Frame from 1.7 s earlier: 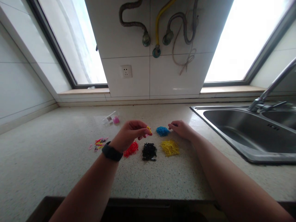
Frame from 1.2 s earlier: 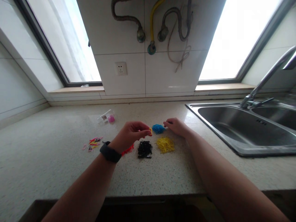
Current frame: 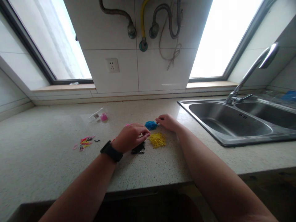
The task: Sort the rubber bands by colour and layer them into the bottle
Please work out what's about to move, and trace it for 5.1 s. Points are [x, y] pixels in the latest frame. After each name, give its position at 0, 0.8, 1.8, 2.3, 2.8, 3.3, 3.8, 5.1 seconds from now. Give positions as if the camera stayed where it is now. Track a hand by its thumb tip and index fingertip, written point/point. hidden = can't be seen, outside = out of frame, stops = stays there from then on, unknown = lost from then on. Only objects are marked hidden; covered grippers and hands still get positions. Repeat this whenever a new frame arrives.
black rubber band: [97, 141] [97, 141] [97, 141] [100, 134] [139, 118] [143, 114] [142, 120] [143, 144]
left hand: [149, 135]/[149, 136] [81, 120]/[85, 122] [78, 122]/[81, 124] [79, 121]/[82, 124] [80, 121]/[82, 124] [80, 123]/[83, 125] stops
right hand: [156, 119]/[157, 124] [159, 115]/[159, 120] [101, 140]/[102, 137] [106, 134]/[106, 135] [140, 120]/[141, 121] [142, 118]/[145, 118] [141, 122]/[144, 120] [145, 142]/[144, 143]

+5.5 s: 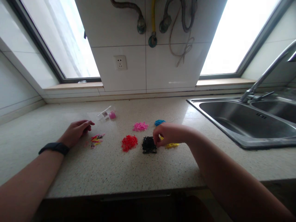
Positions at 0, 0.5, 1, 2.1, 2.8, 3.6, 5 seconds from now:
pink rubber band: hidden hidden hidden [104, 129] [135, 133] [143, 143] [133, 126]
left hand: [92, 122]/[94, 124] [93, 122]/[94, 125] [95, 124]/[97, 127] [105, 129]/[104, 130] [133, 135]/[131, 132] [138, 145]/[137, 141] [132, 126]/[133, 126]
right hand: [159, 146]/[156, 145] [163, 111]/[164, 113] [169, 111]/[169, 114] [167, 113]/[167, 116] [166, 114]/[167, 117] stops

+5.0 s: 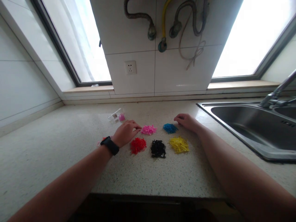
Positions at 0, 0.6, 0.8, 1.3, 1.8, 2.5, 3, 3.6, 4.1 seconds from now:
pink rubber band: hidden hidden hidden hidden hidden hidden hidden [113, 138] [150, 128]
left hand: [141, 129]/[142, 129] [107, 122]/[108, 124] [106, 122]/[107, 125] [108, 123]/[108, 126] stops
right hand: [175, 119]/[175, 122] [175, 119]/[175, 122] [175, 120]/[175, 122] [174, 118]/[174, 120] [125, 133]/[125, 134] [112, 140]/[113, 140] [110, 137]/[113, 138] [115, 138]/[116, 139] [150, 128]/[152, 127]

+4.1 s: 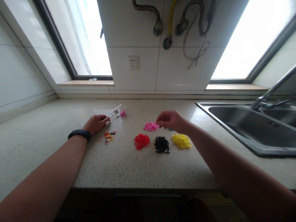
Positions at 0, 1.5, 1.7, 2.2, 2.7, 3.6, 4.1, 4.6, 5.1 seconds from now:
pink rubber band: [156, 125] [169, 124] [169, 125] [160, 126] [158, 126] hidden hidden hidden hidden
black rubber band: hidden hidden hidden hidden hidden [112, 133] [112, 133] [113, 135] [118, 128]
left hand: [110, 119]/[110, 121] [110, 120]/[109, 122] [110, 120]/[109, 122] [110, 120]/[109, 122] [110, 120]/[109, 122] [111, 120]/[110, 122] [112, 132]/[110, 133] [113, 134]/[110, 135] [120, 130]/[116, 131]
right hand: [156, 124]/[158, 123] [172, 128]/[172, 124] [172, 128]/[173, 125] [162, 127]/[163, 126] [161, 125]/[158, 125] [178, 114]/[176, 114] [180, 115]/[178, 114] stops

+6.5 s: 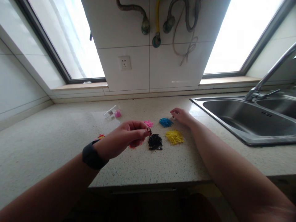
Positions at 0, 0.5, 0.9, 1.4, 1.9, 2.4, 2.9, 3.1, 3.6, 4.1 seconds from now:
black rubber band: [149, 130] [154, 132] [156, 138] [155, 150] stops
left hand: [150, 132]/[147, 135] [151, 134]/[148, 137] [155, 140]/[152, 141] [151, 151]/[150, 153] [149, 148]/[148, 148] [113, 117]/[113, 115] [102, 121]/[103, 119] stops
right hand: [172, 113]/[170, 113] [171, 113]/[170, 114] [171, 114]/[170, 115] [171, 114]/[169, 116] [171, 114]/[170, 116] [171, 114]/[170, 116] [170, 115]/[169, 116] [170, 115]/[169, 116] [170, 115]/[169, 116] [125, 122]/[124, 123]

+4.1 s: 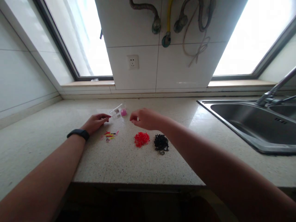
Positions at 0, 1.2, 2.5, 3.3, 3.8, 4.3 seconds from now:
pink rubber band: [117, 133] [156, 110] [163, 118] [163, 119] [160, 121] [160, 122]
right hand: [133, 122]/[131, 122] [156, 110]/[155, 110] [163, 118]/[164, 118] [163, 120]/[164, 120] [162, 123]/[163, 122] [162, 123]/[161, 123]

